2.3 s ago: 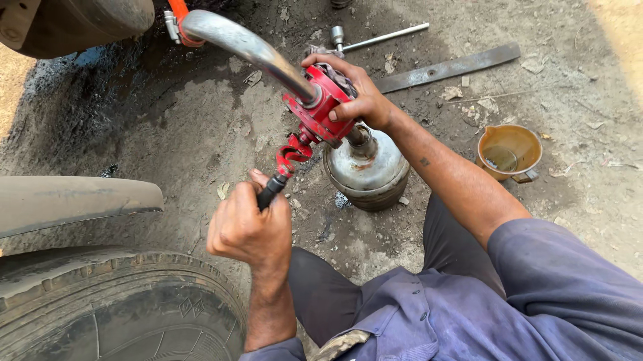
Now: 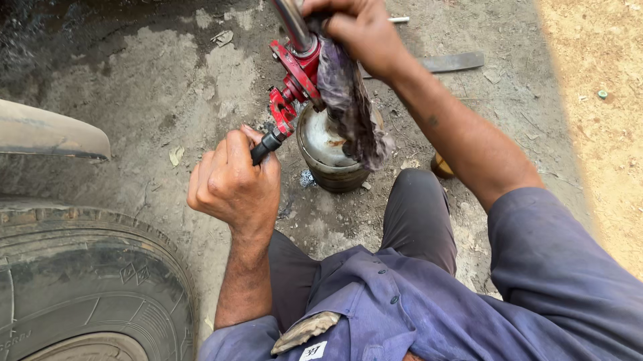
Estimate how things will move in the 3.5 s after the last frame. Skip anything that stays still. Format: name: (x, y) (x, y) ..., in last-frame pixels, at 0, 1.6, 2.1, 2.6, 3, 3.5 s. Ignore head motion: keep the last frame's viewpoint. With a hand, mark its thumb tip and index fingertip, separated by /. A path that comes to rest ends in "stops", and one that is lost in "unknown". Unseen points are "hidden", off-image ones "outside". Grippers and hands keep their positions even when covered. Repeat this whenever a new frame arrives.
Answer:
red pump crank with black grip: (280, 115) hidden hidden (256, 89) (262, 123) (298, 153)
stained purple rag: (347, 100) hidden hidden (359, 125) (339, 107) (344, 120)

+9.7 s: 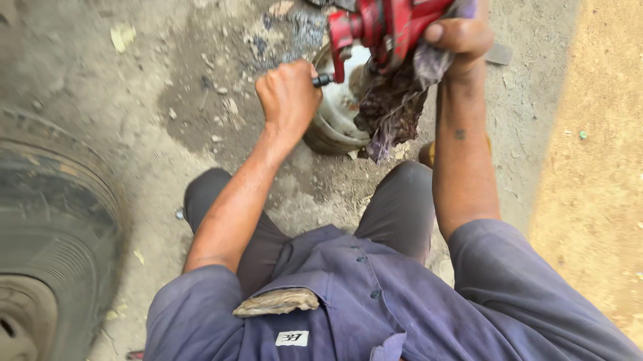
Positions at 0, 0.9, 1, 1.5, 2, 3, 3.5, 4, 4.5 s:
red pump crank with black grip: (339, 58) outside outside outside (333, 92) (297, 11) outside outside (313, 37)
stained purple rag: (402, 95) (395, 77) (397, 76) (405, 77) (394, 81) (387, 80) (393, 82) stops
left hand: (305, 73)/(306, 74) outside outside outside (304, 126)/(285, 154) outside outside outside (248, 20)/(234, 78)
right hand: (431, 35)/outside (395, 35)/outside (394, 36)/outside (410, 21)/outside (395, 41)/outside (385, 35)/outside (396, 33)/outside (399, 37)/outside (401, 36)/outside

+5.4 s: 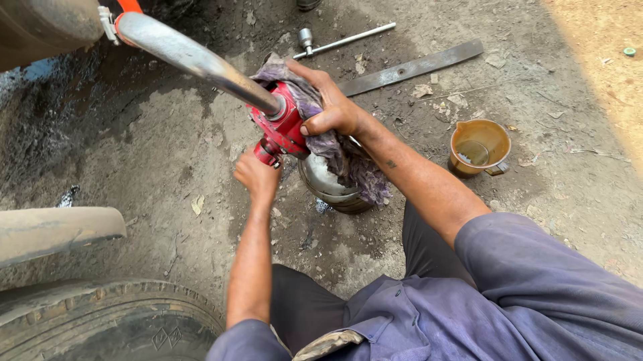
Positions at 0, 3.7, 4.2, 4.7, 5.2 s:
red pump crank with black grip: (264, 153) hidden (278, 190) (248, 163) (239, 153)
stained purple rag: (330, 148) (311, 150) stops
right hand: (310, 128)/(284, 65) (283, 141)/(260, 77) (286, 145)/(261, 83) (290, 140)/(264, 73) (299, 137)/(272, 70)

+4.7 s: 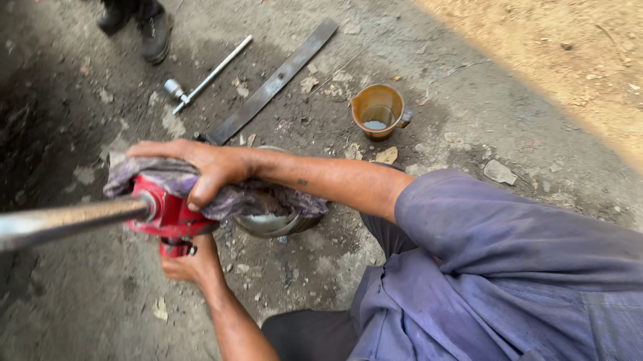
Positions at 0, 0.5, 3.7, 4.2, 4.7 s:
red pump crank with black grip: (175, 248) (159, 245) hidden hidden (123, 231)
stained purple rag: (226, 201) (224, 202) (265, 183) (239, 196) (246, 185)
left hand: (191, 216)/(188, 237) (113, 235)/(109, 241) unknown
right hand: (194, 209)/(127, 159) (202, 201)/(133, 152) (206, 166)/(192, 166) (197, 191)/(147, 150) (194, 174)/(162, 163)

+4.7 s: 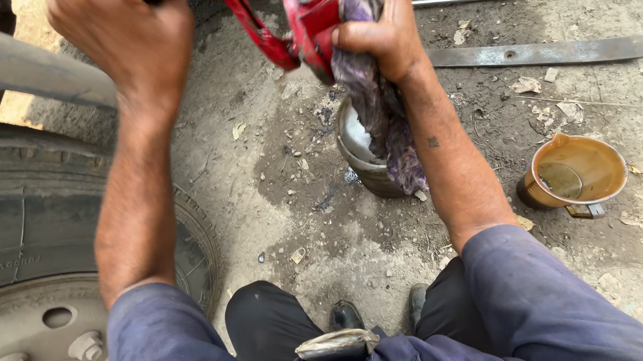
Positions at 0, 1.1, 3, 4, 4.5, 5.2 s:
red pump crank with black grip: (256, 30) (300, 107) hidden (348, 159) (360, 128) (270, 67)
left hand: outside/(145, 14) (314, 159)/(303, 161) unknown
right hand: (344, 37)/(332, 2) (329, 48)/outside unknown

